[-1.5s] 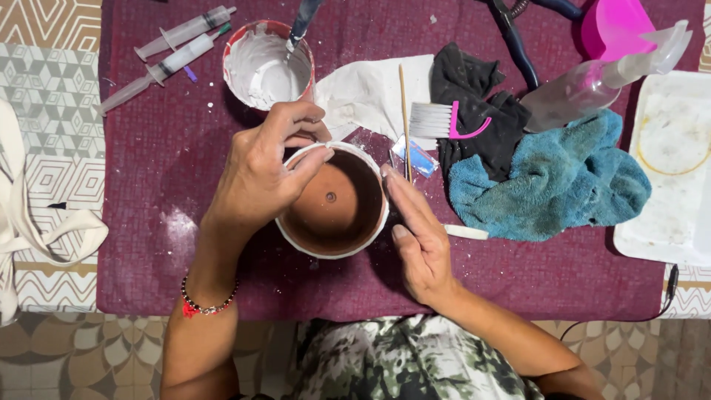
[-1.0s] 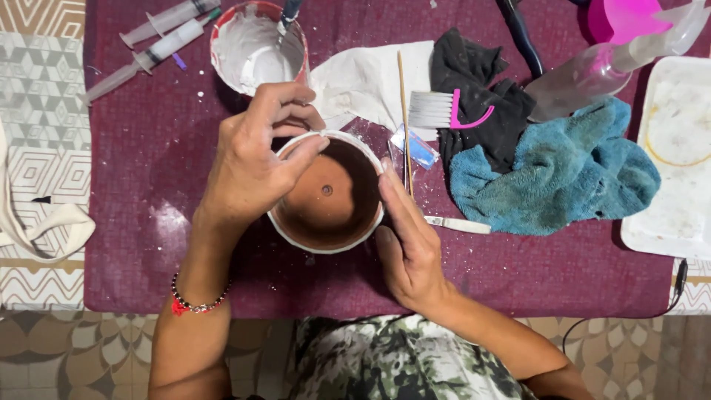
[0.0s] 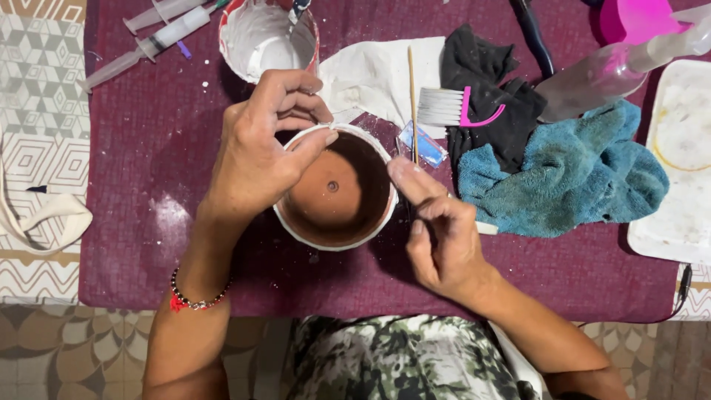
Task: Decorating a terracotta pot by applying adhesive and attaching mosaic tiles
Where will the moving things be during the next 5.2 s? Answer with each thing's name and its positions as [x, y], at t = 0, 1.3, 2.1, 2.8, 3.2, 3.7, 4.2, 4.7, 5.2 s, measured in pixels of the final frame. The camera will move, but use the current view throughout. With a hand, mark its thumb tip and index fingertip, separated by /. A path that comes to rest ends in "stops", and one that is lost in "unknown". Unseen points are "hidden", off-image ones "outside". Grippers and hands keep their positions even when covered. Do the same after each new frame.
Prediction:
spoon with dark blue handle: [299, 8] [299, 8] [299, 8] [299, 8] [299, 8] [279, 32] [262, 4] [297, 15] outside
left hand: [331, 132]/[317, 90] [333, 134]/[317, 90] [333, 135]/[317, 92] [332, 125]/[302, 90] [269, 63]/[218, 40] [310, 85]/outside [308, 86]/[197, 2] [305, 89]/[213, 5] [310, 88]/outside
right hand: [420, 222]/[426, 221] [421, 256]/[418, 260] [413, 231]/[415, 226] [426, 183]/[425, 155] outside [267, 31]/[262, 37] [237, 4]/[247, 7] outside outside

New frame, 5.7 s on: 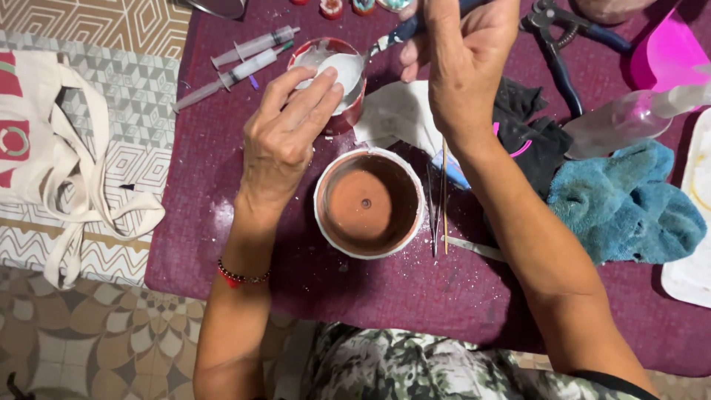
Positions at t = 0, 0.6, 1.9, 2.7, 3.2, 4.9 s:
spoon with dark blue handle: [391, 39] [395, 31] [364, 62] stops
left hand: [318, 89]/[339, 84] [310, 96]/[325, 87] [324, 103]/[305, 75] [345, 101]/[338, 77] [375, 156]/[380, 142] [377, 163]/[387, 152]
right hand: outside/[436, 5] outside [322, 97]/[314, 75] [405, 121]/[394, 103] [431, 217]/[429, 208] [443, 232]/[444, 211]

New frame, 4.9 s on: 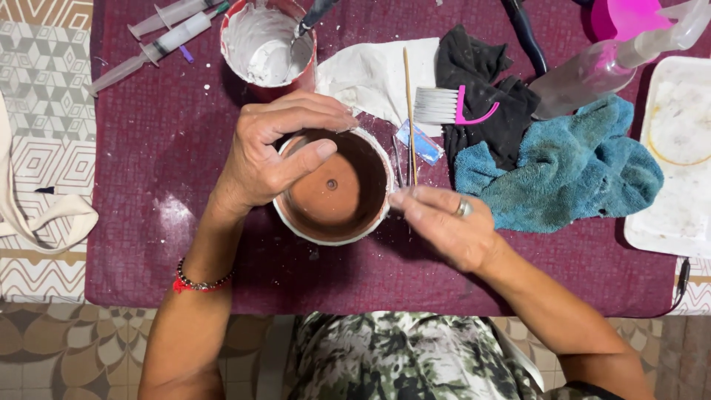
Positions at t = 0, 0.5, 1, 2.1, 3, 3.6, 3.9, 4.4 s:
right hand: [415, 209]/[414, 187] [418, 209]/[389, 214] [414, 215]/[441, 197] [437, 206]/[450, 211] [368, 246]/[370, 247] [399, 226]/[388, 232] [372, 268]/[355, 252] [433, 207]/[443, 157]

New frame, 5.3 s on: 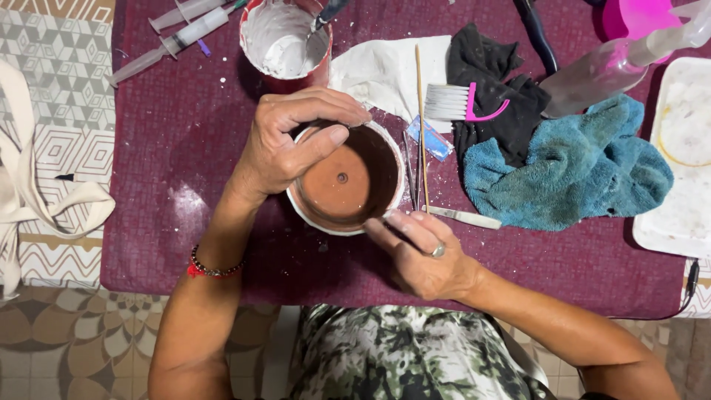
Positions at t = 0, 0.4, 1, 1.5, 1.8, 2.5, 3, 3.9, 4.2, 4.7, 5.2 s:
left hand: [348, 127]/[361, 123] [348, 130]/[359, 125] [346, 128]/[359, 123] [344, 127]/[356, 125] [345, 127]/[357, 128] [349, 127]/[359, 125] [348, 126]/[359, 126] [348, 126]/[358, 127] [347, 127]/[364, 93] [291, 144]/[327, 39] [277, 140]/[317, 32]
right hand: [392, 256]/[371, 228] [391, 239]/[381, 240] [363, 250]/[349, 247] [356, 257]/[328, 252] [410, 269]/[395, 237] [419, 204]/[427, 172] [437, 194]/[463, 147] [425, 193]/[448, 138] [429, 145]/[416, 88] [411, 168]/[399, 69] [387, 132]/[352, 60]

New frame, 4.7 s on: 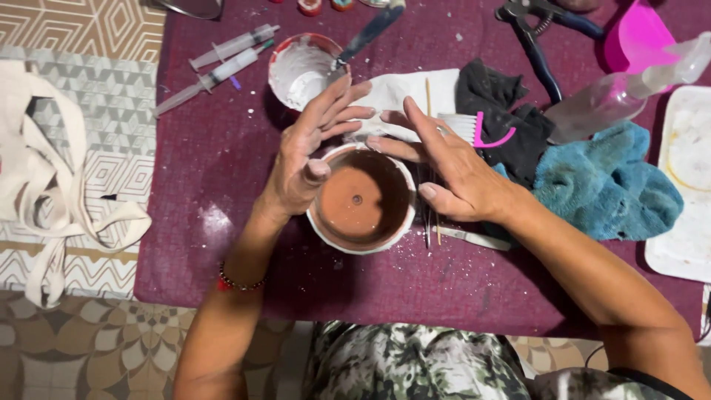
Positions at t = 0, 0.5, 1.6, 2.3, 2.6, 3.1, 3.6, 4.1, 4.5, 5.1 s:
terracotta pot with white coating: [361, 199] [352, 198] [345, 171] [358, 180] [357, 179] [360, 187] [376, 186] stops
left hand: [315, 172]/[346, 80] [303, 169]/[337, 75] [305, 176]/[338, 69] [347, 175]/[345, 75] [347, 245]/[349, 112] [354, 213]/[341, 229] [414, 219]/[405, 215] [429, 212]/[415, 204] [419, 234]/[391, 196] [410, 225]/[373, 182]
right hand: [421, 193]/[410, 106] [398, 161]/[368, 97] [434, 164]/[399, 118] [443, 210]/[421, 152] [466, 234]/[452, 190] [442, 194]/[448, 129] [455, 211]/[465, 147] [461, 192]/[472, 127] [453, 205]/[459, 142] [447, 225]/[433, 199]

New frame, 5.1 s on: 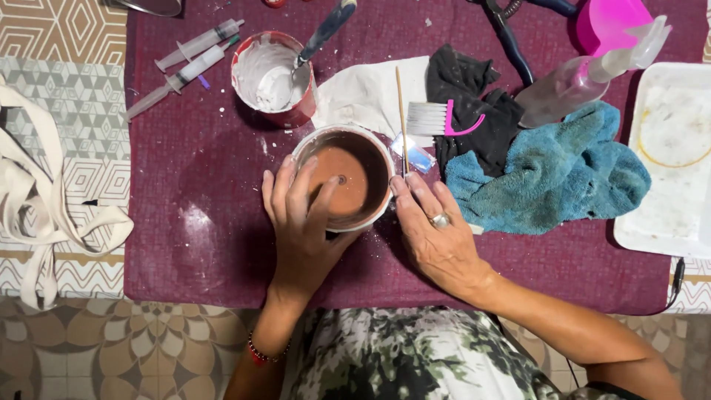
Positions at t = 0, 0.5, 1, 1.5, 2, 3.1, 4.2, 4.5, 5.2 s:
spoon with dark blue handle: [306, 53] [306, 53] [306, 53] [306, 53] [304, 46] [324, 66] [303, 61] [311, 40] [311, 40]
left hand: [376, 218]/[337, 180] [376, 219]/[338, 181] [375, 219]/[337, 182] [377, 227]/[335, 180] [300, 124]/[207, 26] [314, 120]/[212, 31] [272, 64]/[260, 39] [277, 74]/[273, 44] [268, 76]/[254, 33]
right hand: [413, 217]/[394, 195] [407, 217]/[407, 199] [404, 221]/[398, 218] [397, 245]/[393, 242] [298, 20]/[301, 26] [359, 30]/[341, 45] [330, 35]/[336, 14] [299, 94]/[272, 73] [313, 80]/[302, 62]

